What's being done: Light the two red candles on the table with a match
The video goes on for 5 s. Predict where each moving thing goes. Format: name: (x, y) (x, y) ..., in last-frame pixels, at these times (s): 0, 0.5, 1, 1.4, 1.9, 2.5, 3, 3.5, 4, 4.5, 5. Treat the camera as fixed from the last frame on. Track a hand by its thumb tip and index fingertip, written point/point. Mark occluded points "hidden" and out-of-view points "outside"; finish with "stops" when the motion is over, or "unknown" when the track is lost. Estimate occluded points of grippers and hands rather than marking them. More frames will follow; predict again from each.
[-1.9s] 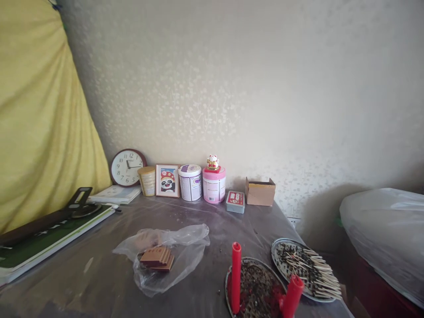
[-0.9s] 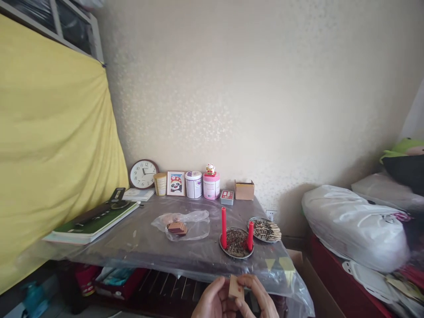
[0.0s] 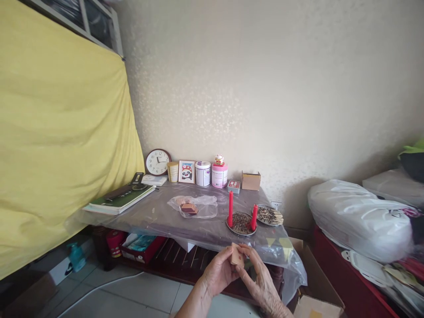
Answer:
left hand: (231, 247)/(239, 249) (232, 248)/(237, 247) (231, 248)/(237, 248) (233, 249)/(238, 246) (232, 249)/(239, 246) (233, 249)/(239, 245) (234, 250)/(239, 245) (233, 250)/(239, 241) stops

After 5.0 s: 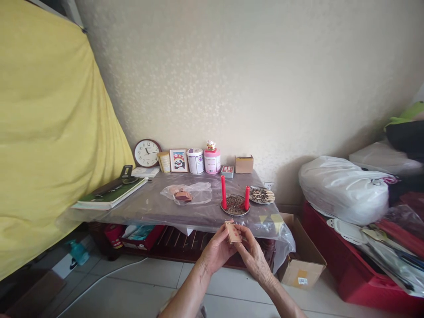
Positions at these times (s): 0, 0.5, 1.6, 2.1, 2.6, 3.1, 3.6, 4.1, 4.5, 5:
small brown matchbox: (233, 232) (235, 242) (236, 249) (237, 251) (237, 252) (237, 252) (238, 253) (238, 252) (238, 253) (237, 249)
left hand: (227, 229)/(234, 221) (230, 232)/(242, 238) (233, 237)/(243, 244) (234, 240)/(243, 244) (234, 241)/(242, 244) (234, 241)/(243, 244) (234, 242)/(243, 238) (235, 243)/(243, 237) (235, 244)/(243, 238) (233, 241)/(240, 233)
right hand: (235, 240)/(233, 228) (247, 230)/(245, 234) (247, 240)/(241, 241) (246, 242)/(243, 246) (246, 243)/(243, 247) (246, 242)/(245, 248) (247, 242)/(247, 248) (249, 241)/(247, 245) (247, 244)/(245, 247) (252, 240)/(251, 245)

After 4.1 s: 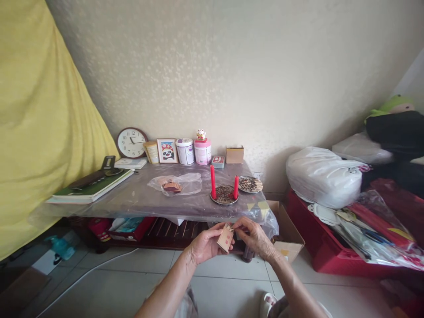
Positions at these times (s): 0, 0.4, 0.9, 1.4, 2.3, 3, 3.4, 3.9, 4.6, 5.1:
small brown matchbox: (226, 238) (226, 239) (224, 235) (224, 231) (227, 236) (228, 236) (224, 232) stops
wooden matchstick: hidden hidden (232, 226) (233, 222) (232, 224) (232, 223) (233, 217) hidden hidden hidden
left hand: (222, 230)/(231, 224) (223, 231)/(231, 225) (221, 228)/(228, 220) (220, 227)/(224, 216) (223, 230)/(228, 221) (223, 231)/(229, 221) (220, 226)/(225, 216) (218, 225)/(224, 215) (218, 225)/(224, 214) (218, 224)/(224, 218)
right hand: (237, 227)/(234, 230) (234, 230)/(232, 233) (239, 226)/(238, 230) (240, 222)/(237, 224) (236, 224)/(233, 225) (237, 222)/(234, 223) (242, 217)/(240, 216) (228, 239)/(228, 216) (225, 243)/(226, 215) (226, 240)/(226, 219)

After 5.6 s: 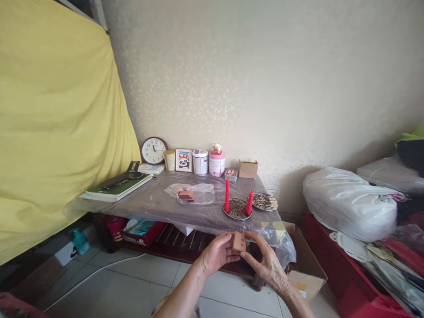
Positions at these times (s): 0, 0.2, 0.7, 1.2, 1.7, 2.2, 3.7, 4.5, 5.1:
left hand: (230, 234)/(239, 236) (230, 234)/(235, 235) (238, 243)/(240, 233) (242, 250)/(244, 237) (244, 253)/(245, 242) (244, 253)/(245, 241) (237, 241)/(238, 237) (238, 241)/(238, 239) (237, 238)/(238, 237)
right hand: (244, 251)/(243, 236) (244, 251)/(244, 235) (245, 251)/(245, 236) (247, 251)/(247, 235) (248, 250)/(247, 235) (249, 251)/(248, 235) (255, 239)/(250, 235) stops

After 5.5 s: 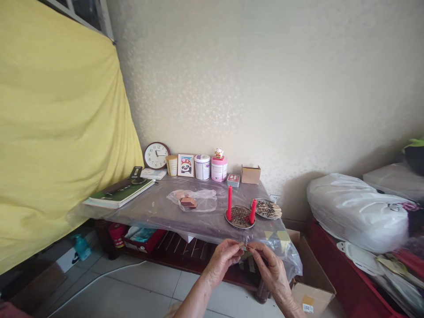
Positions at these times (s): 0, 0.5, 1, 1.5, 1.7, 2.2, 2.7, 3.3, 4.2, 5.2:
small brown matchbox: (240, 248) (238, 245) (240, 245) (240, 247) (240, 247) (243, 241) (245, 240) (234, 237) (233, 236) (237, 243)
wooden matchstick: (247, 248) (247, 240) (246, 243) (246, 243) (247, 244) (250, 239) (252, 238) (269, 236) (268, 233) (247, 207)
left hand: (238, 246)/(240, 246) (233, 242)/(238, 243) (235, 244)/(239, 244) (236, 244)/(240, 244) (235, 244)/(239, 243) (237, 238)/(241, 238) (240, 238)/(244, 238) (229, 235)/(233, 234) (231, 235)/(234, 236) (235, 239)/(238, 241)
right hand: (252, 251)/(249, 248) (254, 240)/(251, 240) (252, 249)/(248, 245) (252, 250)/(247, 245) (252, 250)/(247, 246) (257, 246)/(254, 241) (260, 245)/(254, 244) (277, 238)/(272, 236) (278, 239)/(278, 239) (254, 211)/(253, 214)

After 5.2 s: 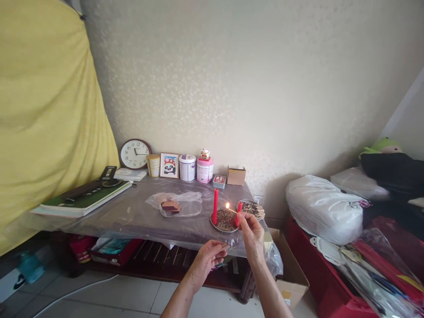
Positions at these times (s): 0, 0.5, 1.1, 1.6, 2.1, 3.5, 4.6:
wooden matchstick: (233, 210) (224, 198) (222, 191) (221, 191) (222, 190) (243, 196) (245, 203)
right hand: (240, 214)/(239, 217) (229, 202)/(231, 204) (226, 195)/(226, 195) (226, 193)/(225, 195) (226, 194)/(225, 195) (250, 200)/(249, 201) (250, 206)/(249, 207)

